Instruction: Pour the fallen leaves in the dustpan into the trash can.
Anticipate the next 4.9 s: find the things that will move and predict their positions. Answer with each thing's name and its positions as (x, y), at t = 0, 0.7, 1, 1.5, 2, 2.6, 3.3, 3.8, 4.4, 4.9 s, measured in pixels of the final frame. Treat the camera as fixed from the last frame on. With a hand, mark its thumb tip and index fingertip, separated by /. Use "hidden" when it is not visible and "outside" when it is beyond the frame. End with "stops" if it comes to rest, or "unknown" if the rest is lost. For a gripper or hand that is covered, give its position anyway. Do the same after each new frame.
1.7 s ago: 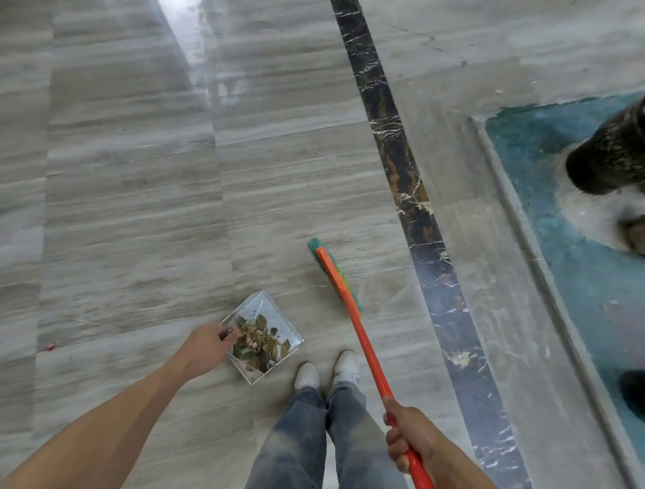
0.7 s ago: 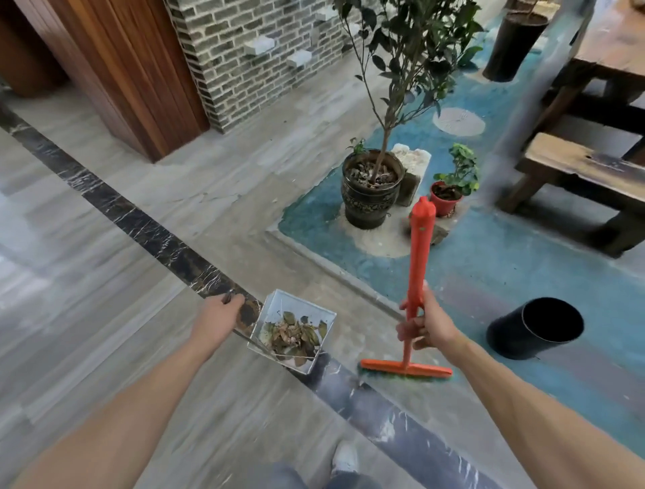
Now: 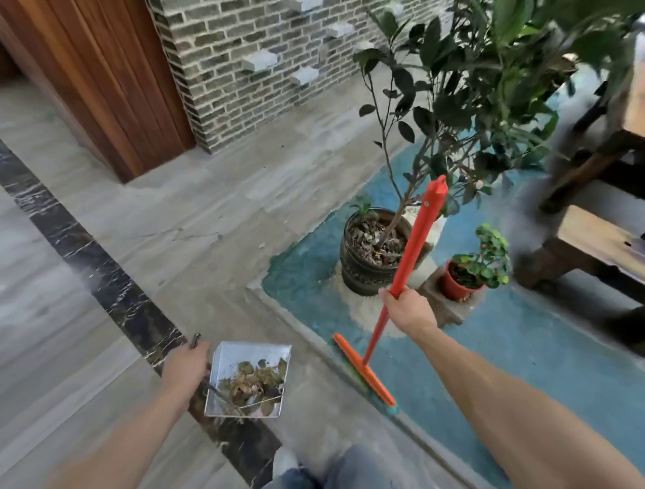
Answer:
red broom with green bristles: (398, 287) (394, 220) (385, 230) (381, 242) stops
long-handled metal dustpan: (248, 379) (267, 271) (275, 271) (288, 331) (436, 473) outside outside outside outside outside
pile of dry leaves: (252, 386) (271, 276) (278, 277) (284, 335) (399, 473) outside outside outside outside hidden
left hand: (208, 341)/(212, 355) (223, 273)/(226, 281) (234, 263)/(234, 273) (313, 292)/(298, 298) (508, 428)/(488, 431) outside outside outside (588, 377)/(586, 379) (555, 373)/(552, 375)
right hand: (382, 287)/(386, 301) (392, 188)/(390, 200) (383, 201)/(379, 211) (335, 319)/(338, 310) (406, 439)/(421, 433) outside outside outside (638, 467)/(624, 459) (617, 453)/(602, 446)

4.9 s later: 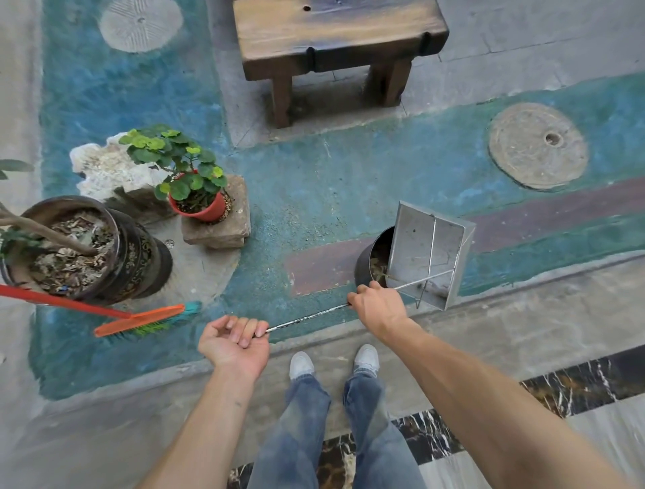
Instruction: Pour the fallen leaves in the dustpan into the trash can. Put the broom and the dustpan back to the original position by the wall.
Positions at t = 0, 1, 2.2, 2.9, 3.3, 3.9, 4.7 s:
red broom with green bristles: (55, 301) (55, 301) (55, 301) (55, 301) (55, 301) (20, 255) (245, 326)
long-handled metal dustpan: (428, 256) (442, 262) (218, 329) outside outside outside outside
left hand: (234, 321)/(230, 330) (216, 306)/(212, 317) (126, 346)/(100, 374) outside outside outside outside
right hand: (359, 298)/(353, 295) (362, 327)/(356, 320) (216, 355)/(228, 353) (1, 395)/(27, 380) outside outside (158, 396)/(173, 385)

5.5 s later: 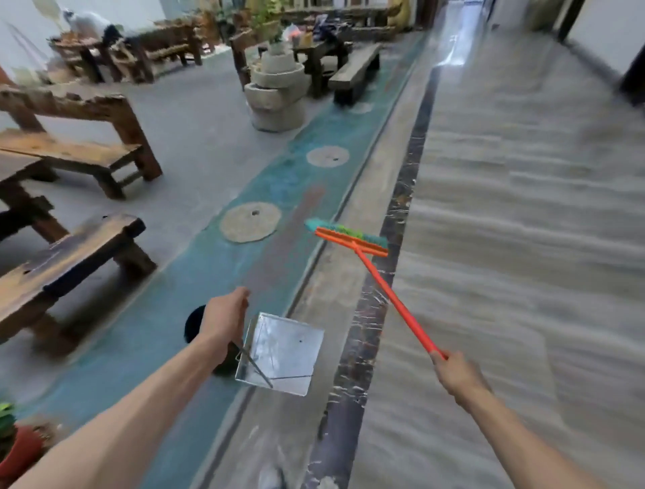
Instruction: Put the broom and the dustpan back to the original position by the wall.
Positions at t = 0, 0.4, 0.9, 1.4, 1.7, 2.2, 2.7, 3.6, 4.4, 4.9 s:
red broom with green bristles: (411, 323) (527, 340) (611, 290) outside outside outside outside outside outside outside
long-handled metal dustpan: (281, 353) (420, 300) (517, 226) (605, 164) outside outside outside outside outside outside
left hand: (248, 291)/(239, 312) (388, 250)/(381, 256) (504, 193)/(497, 191) (598, 142)/(595, 139) (635, 112)/(634, 108) outside outside outside outside outside
right hand: (431, 350)/(428, 356) (534, 363)/(526, 378) (622, 304)/(615, 306) outside outside outside outside outside outside outside

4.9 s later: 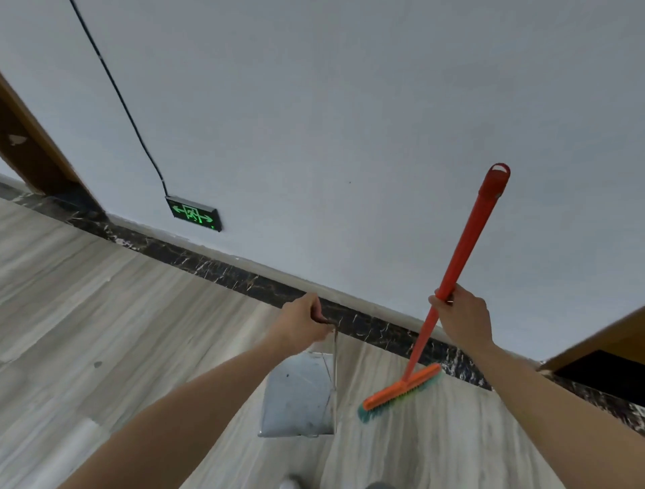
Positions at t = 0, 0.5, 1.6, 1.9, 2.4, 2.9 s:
red broom with green bristles: (442, 295) (416, 263) (395, 262) (384, 264) (346, 228) (338, 216)
long-handled metal dustpan: (298, 394) (319, 304) (326, 254) (324, 252) (316, 236) (316, 236)
left hand: (330, 321)/(319, 313) (309, 269)/(311, 266) (319, 247)/(323, 250) (323, 235)/(325, 241) (349, 205)/(354, 206) (344, 189)/(341, 192)
right hand: (431, 294)/(435, 295) (407, 264)/(408, 262) (385, 260)/(387, 261) (375, 261)/(377, 264) (338, 239)/(343, 245) (330, 224)/(336, 231)

